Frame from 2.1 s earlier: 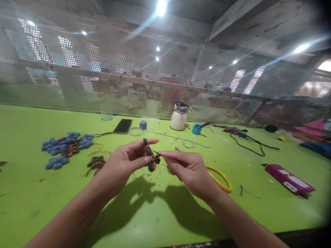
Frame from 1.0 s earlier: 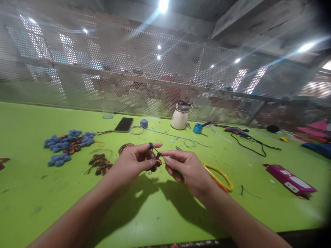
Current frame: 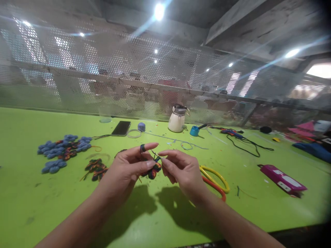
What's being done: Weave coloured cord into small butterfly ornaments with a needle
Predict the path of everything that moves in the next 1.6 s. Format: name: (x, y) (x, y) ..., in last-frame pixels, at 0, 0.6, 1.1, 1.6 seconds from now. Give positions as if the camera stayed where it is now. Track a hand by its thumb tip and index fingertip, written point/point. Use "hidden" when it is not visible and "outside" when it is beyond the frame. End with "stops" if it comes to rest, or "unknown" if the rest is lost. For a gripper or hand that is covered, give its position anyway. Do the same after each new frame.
left hand: (157, 161)/(156, 144) (156, 160)/(155, 144) (151, 162)/(150, 149) (156, 163)/(153, 140)
right hand: (162, 160)/(157, 156) (167, 162)/(161, 159) (170, 163)/(164, 162) (163, 161)/(158, 162)

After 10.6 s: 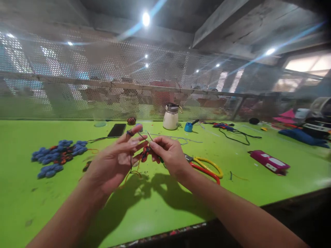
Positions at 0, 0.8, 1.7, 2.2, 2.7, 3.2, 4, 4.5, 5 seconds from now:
dark and orange crocheted ornament: (146, 153) (152, 169) (152, 165) (147, 165) (144, 165) (144, 164) (144, 159) (145, 162) (141, 161)
green-handled crochet hook: (157, 150) (154, 158) (157, 158) (159, 160) (158, 155) (160, 161) (158, 158) stops
left hand: (141, 145)/(142, 130) (152, 160)/(149, 141) (154, 160)/(145, 137) (154, 160)/(142, 137) (151, 159)/(144, 139) (153, 161)/(142, 137) (149, 156)/(142, 138) (151, 161)/(145, 139) (147, 157)/(145, 143)
right hand: (148, 144)/(150, 149) (149, 158)/(147, 161) (151, 157)/(151, 154) (151, 161)/(147, 155) (153, 159)/(147, 153) (153, 162)/(149, 157) (153, 156)/(149, 148) (152, 157)/(147, 149) (153, 158)/(147, 150)

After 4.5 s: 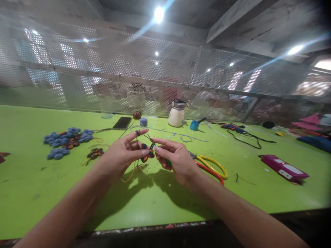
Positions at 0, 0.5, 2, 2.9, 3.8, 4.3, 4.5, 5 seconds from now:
left hand: (153, 151)/(148, 131) (149, 147)/(148, 134) (152, 151)/(150, 136) (151, 151)/(151, 139) (150, 151)/(148, 134) (150, 151)/(150, 135) (150, 151)/(150, 135) (152, 152)/(149, 133)
right hand: (154, 148)/(149, 140) (155, 149)/(149, 141) (156, 151)/(150, 144) (160, 154)/(151, 150) (158, 151)/(150, 144) (159, 152)/(150, 144) (158, 150)/(150, 143) (156, 149)/(150, 141)

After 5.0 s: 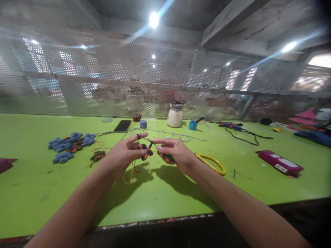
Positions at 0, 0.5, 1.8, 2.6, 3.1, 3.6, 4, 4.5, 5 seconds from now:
dark and orange crocheted ornament: (146, 152) (145, 152) (144, 154) (145, 153) (151, 146) (142, 144) (140, 147) (144, 149) (144, 152)
left hand: (151, 151)/(149, 134) (150, 151)/(149, 137) (149, 153)/(151, 141) (149, 154)/(148, 153) (152, 145)/(150, 135) (146, 143)/(144, 131) (143, 147)/(141, 142) (147, 149)/(148, 132) (151, 147)/(149, 133)
right hand: (155, 149)/(150, 141) (156, 149)/(150, 143) (162, 153)/(151, 150) (162, 154)/(149, 152) (152, 147)/(150, 145) (160, 149)/(148, 142) (156, 151)/(145, 146) (155, 150)/(149, 143) (154, 152)/(148, 145)

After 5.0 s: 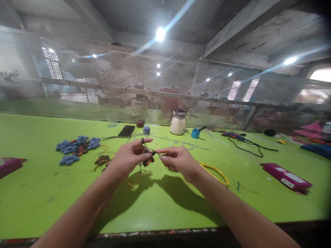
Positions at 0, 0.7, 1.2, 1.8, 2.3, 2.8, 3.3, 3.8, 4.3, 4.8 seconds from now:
dark and orange crocheted ornament: (148, 158) (154, 158) (149, 158) (148, 159) (147, 159) (150, 160) (152, 161) (154, 158) (155, 156) (154, 160)
green-handled crochet hook: (163, 156) (166, 160) (168, 152) (171, 152) (170, 152) (166, 157) (167, 158) (168, 161) (167, 155) (167, 153)
left hand: (156, 154)/(153, 140) (158, 151)/(155, 138) (156, 155)/(155, 139) (154, 154)/(155, 141) (154, 153)/(154, 144) (156, 154)/(151, 136) (159, 157)/(145, 130) (157, 158)/(161, 137) (158, 157)/(150, 136) (157, 158)/(152, 139)
right hand: (158, 159)/(152, 152) (159, 154)/(157, 151) (164, 154)/(160, 151) (167, 153)/(162, 153) (166, 155)/(162, 154) (161, 156)/(158, 155) (159, 157)/(154, 150) (159, 155)/(156, 150) (161, 152)/(156, 144) (166, 157)/(158, 153)

